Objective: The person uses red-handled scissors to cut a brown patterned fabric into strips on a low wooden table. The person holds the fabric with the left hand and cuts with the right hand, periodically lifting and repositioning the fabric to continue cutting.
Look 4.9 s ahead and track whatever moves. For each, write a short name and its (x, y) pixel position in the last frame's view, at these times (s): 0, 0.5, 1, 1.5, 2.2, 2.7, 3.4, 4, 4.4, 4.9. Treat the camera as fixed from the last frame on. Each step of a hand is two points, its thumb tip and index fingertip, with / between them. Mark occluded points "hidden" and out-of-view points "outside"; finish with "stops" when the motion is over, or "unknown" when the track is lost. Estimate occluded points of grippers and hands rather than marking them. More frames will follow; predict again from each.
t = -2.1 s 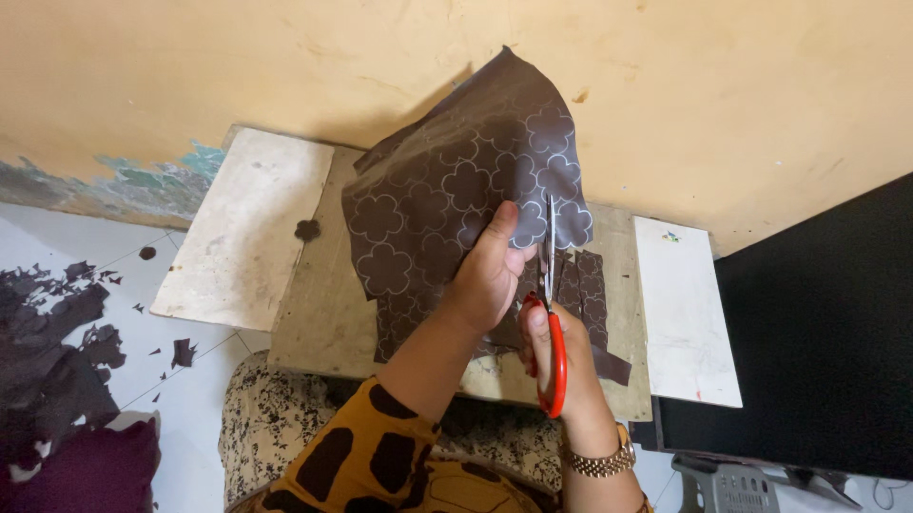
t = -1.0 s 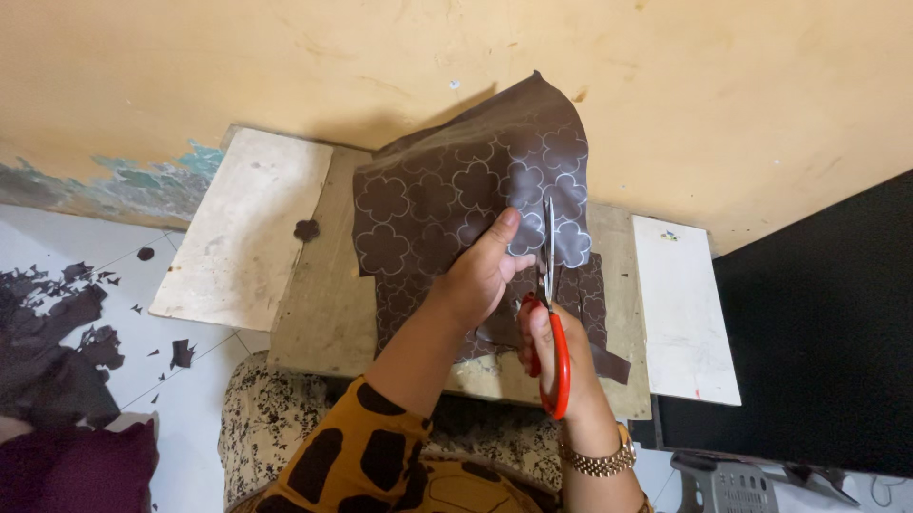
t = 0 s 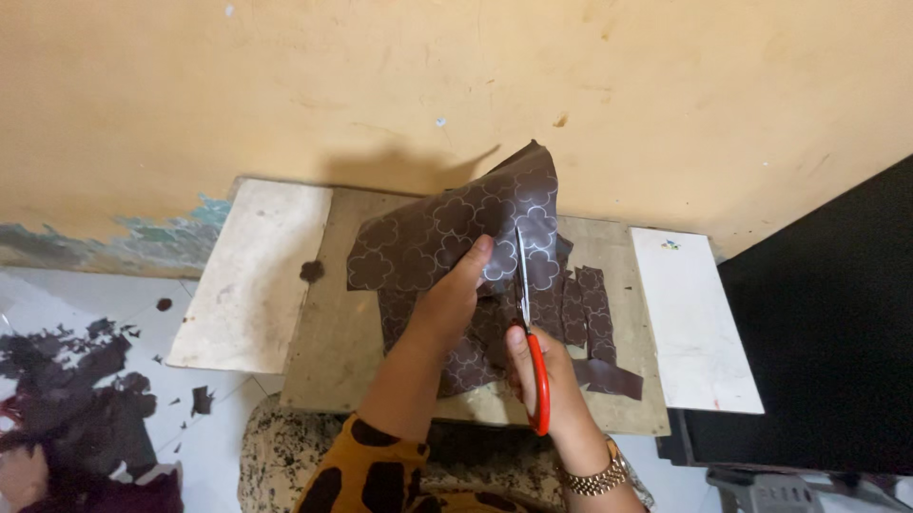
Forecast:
brown flower-patterned fabric sheet: (464, 228) (467, 222) (473, 231) (471, 232) (484, 245) (486, 241) (484, 241) (496, 242) stops
left hand: (481, 244)/(495, 238) (495, 249)/(498, 234) (502, 262)/(503, 249) (499, 265)/(503, 256) (512, 279)/(514, 267) (515, 279)/(516, 262) (513, 276)/(516, 260) (523, 283)/(530, 277) (520, 286)/(526, 284) (523, 290)/(527, 292)
right hand: (516, 330)/(517, 363) (516, 332)/(510, 363) (515, 332)/(504, 359) (511, 331)/(508, 363) (527, 328)/(504, 357) (532, 328)/(516, 366) (526, 325)/(518, 365) (540, 322)/(517, 355) stops

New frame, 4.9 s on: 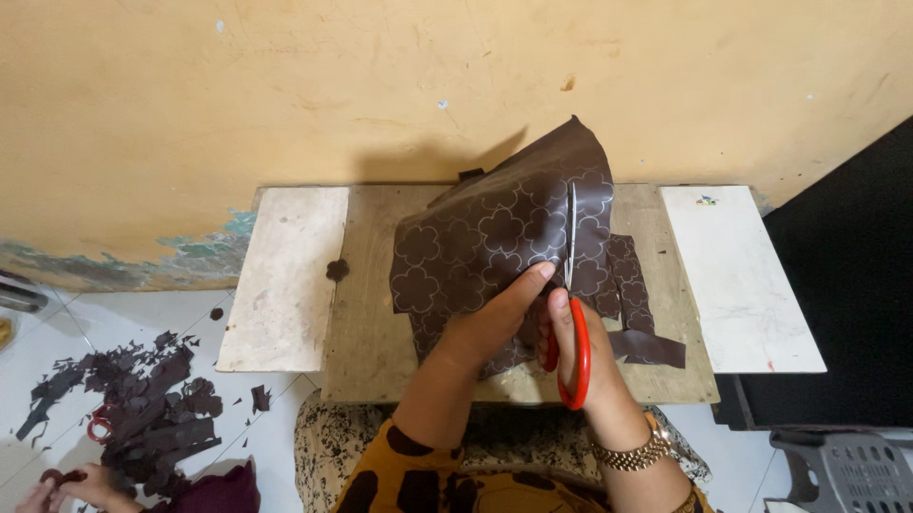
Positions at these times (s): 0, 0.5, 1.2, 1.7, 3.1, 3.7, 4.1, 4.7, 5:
red-handled scissors: (568, 291) (565, 292) (564, 293) (568, 291) (565, 295) (551, 304) (544, 307) (543, 311) (545, 301)
brown flower-patterned fabric sheet: (511, 222) (502, 220) (495, 222) (498, 221) (539, 212) (501, 225) (481, 230) (438, 225) (458, 234)
left hand: (543, 267)/(549, 269) (534, 270)/(540, 260) (524, 281)/(525, 263) (527, 282)/(529, 266) (500, 243)/(524, 241) (505, 240)/(517, 245) (492, 232)/(515, 241) (478, 235)/(480, 227) (493, 248)/(508, 251)
right hand: (563, 292)/(545, 332) (554, 297)/(554, 336) (558, 303)/(553, 339) (561, 298)/(559, 335) (559, 305)/(557, 340) (549, 316)/(544, 346) (544, 316)/(532, 357) (579, 305)/(559, 389) (567, 297)/(547, 360)

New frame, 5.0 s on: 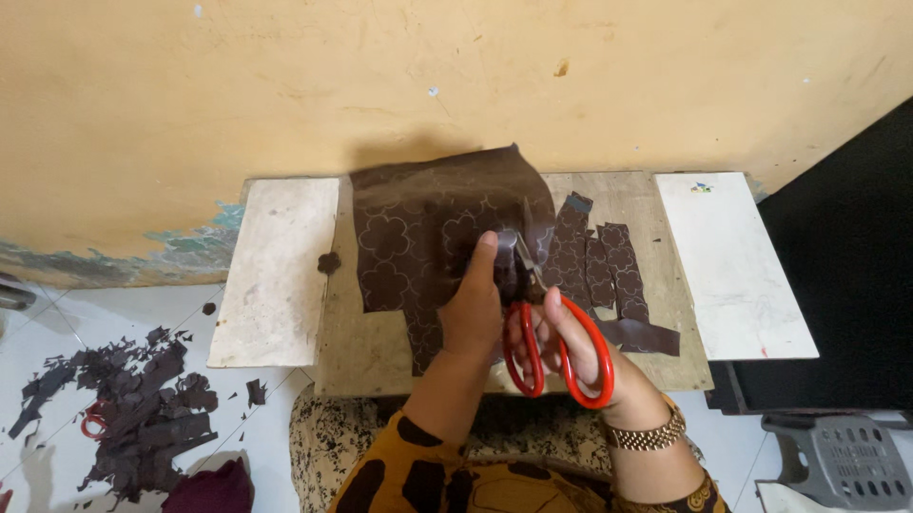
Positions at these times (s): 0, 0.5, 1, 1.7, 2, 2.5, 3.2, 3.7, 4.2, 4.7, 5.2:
red-handled scissors: (539, 292) (562, 284) (616, 291) (584, 315) (577, 313) (572, 315) (559, 318) (559, 320) (559, 323) (558, 320) (556, 312)
brown flower-patterned fabric sheet: (451, 225) (498, 223) (548, 198) (500, 203) (501, 216) (499, 214) (494, 214) (497, 220) (494, 218) (488, 209) (485, 207)
left hand: (486, 239)/(502, 242) (521, 252)/(530, 265) (522, 300)/(539, 299) (455, 233)/(464, 216) (492, 243)/(492, 214) (511, 256)/(508, 222) (513, 264)/(506, 223) (509, 264)/(506, 227) (511, 261)/(507, 223) (509, 256)/(504, 220) (509, 248)/(501, 217)
right hand: (561, 288)/(542, 352) (558, 286)/(535, 327) (566, 314)/(565, 329) (560, 344)/(574, 343) (552, 346)/(565, 343) (556, 353)/(550, 351) (539, 337)/(531, 342) (549, 357)/(527, 342) (546, 364)/(530, 352) (540, 344)/(535, 347) (540, 333)/(540, 351)

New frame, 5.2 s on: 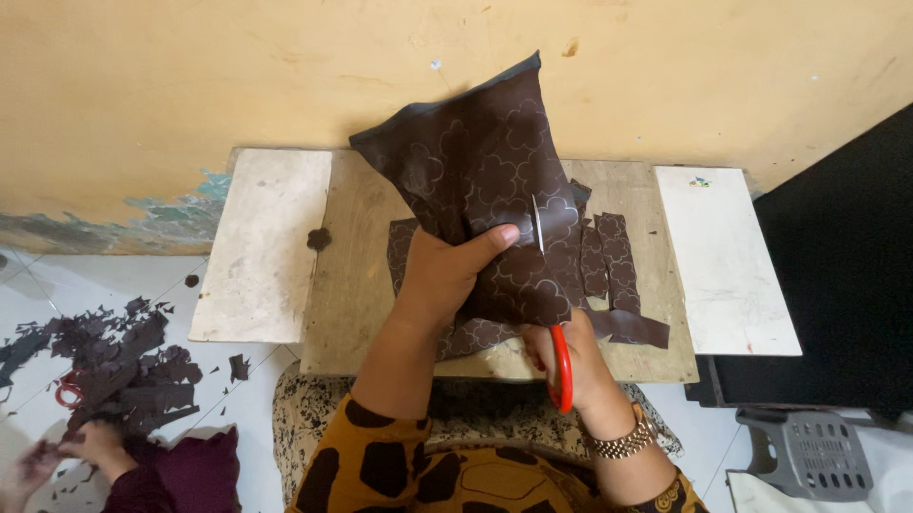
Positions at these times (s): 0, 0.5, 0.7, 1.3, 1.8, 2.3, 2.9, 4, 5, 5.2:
brown flower-patterned fabric sheet: (485, 188) (493, 192) (493, 191) (495, 195) (495, 195) (488, 199) (487, 197) (486, 211) stops
left hand: (508, 231)/(501, 199) (513, 243)/(509, 210) (516, 243)/(508, 210) (530, 240)/(518, 202) (524, 239)/(513, 202) (511, 242)/(505, 210) (507, 239)/(500, 211) (506, 253)/(501, 218) (504, 249)/(501, 224) (501, 247)/(499, 216)
right hand: (532, 320)/(531, 338) (521, 319)/(528, 291) (522, 315)/(522, 291) (542, 327)/(520, 322) (544, 319)/(528, 319) (534, 327)/(535, 342) (531, 330)/(528, 337) (527, 314)/(518, 332) (538, 301)/(519, 327) (536, 302)/(520, 328)

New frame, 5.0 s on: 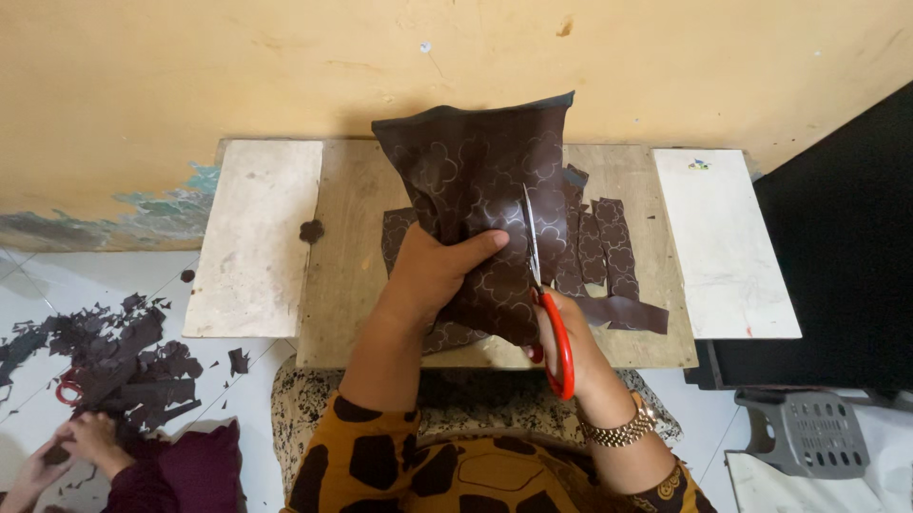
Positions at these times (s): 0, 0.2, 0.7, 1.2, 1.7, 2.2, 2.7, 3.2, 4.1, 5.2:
red-handled scissors: (539, 285) (538, 285) (534, 286) (541, 282) (543, 279) (544, 272) (554, 262) (557, 263) (566, 258) (559, 260)
brown flower-patterned fabric sheet: (486, 204) (485, 203) (483, 200) (496, 208) (497, 208) (498, 205) (507, 197) (507, 198) (517, 198) (514, 196)
left hand: (499, 238)/(496, 212) (497, 236)/(494, 204) (485, 223)/(487, 203) (501, 234)/(501, 217) (502, 236)/(503, 215) (506, 233)/(507, 214) (518, 232)/(519, 216) (518, 233)/(517, 213) (524, 233)/(525, 214) (521, 230)/(525, 219)
right hand: (535, 290)/(517, 317) (533, 291)/(517, 317) (522, 299)/(523, 321) (530, 295)/(524, 317) (530, 298)/(522, 308) (532, 290)/(508, 287) (533, 272)/(509, 268) stops

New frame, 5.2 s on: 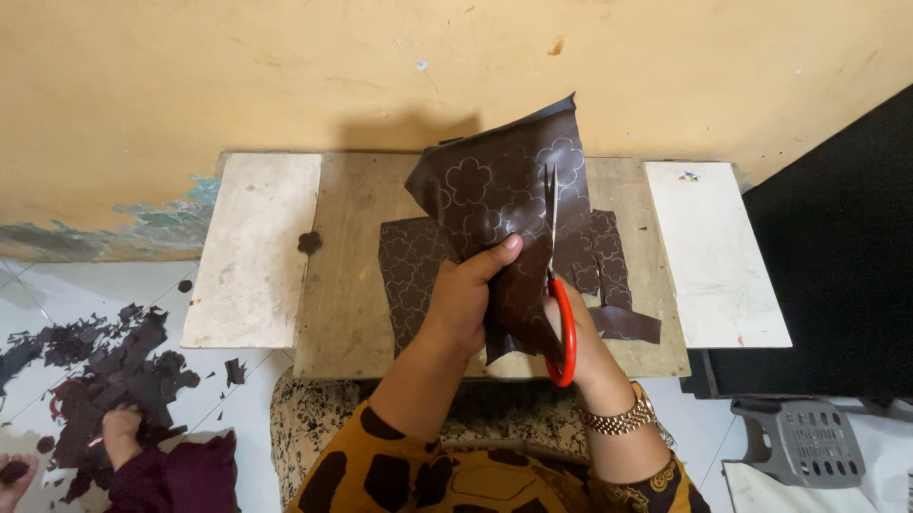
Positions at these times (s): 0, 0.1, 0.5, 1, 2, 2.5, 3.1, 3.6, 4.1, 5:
brown flower-patterned fabric sheet: (508, 209) (506, 210) (505, 210) (503, 211) (500, 210) (508, 217) (502, 221) (500, 225) (499, 226) (507, 232)
left hand: (514, 242)/(519, 231) (512, 244)/(516, 230) (517, 243)/(520, 231) (517, 244)/(523, 236) (497, 231)/(505, 224) (508, 238)/(511, 231) (501, 239)/(503, 231) (502, 252)/(496, 243) (497, 250)/(499, 235) (501, 258)/(505, 246)
right hand: (526, 285)/(508, 278) (528, 285)/(508, 271) (526, 280)/(508, 262) (528, 272)/(509, 258) (541, 306)/(517, 298) (543, 294)/(513, 278) (540, 304)/(538, 317) (530, 303)/(530, 316) (530, 306)/(524, 311) (532, 307)/(534, 328)

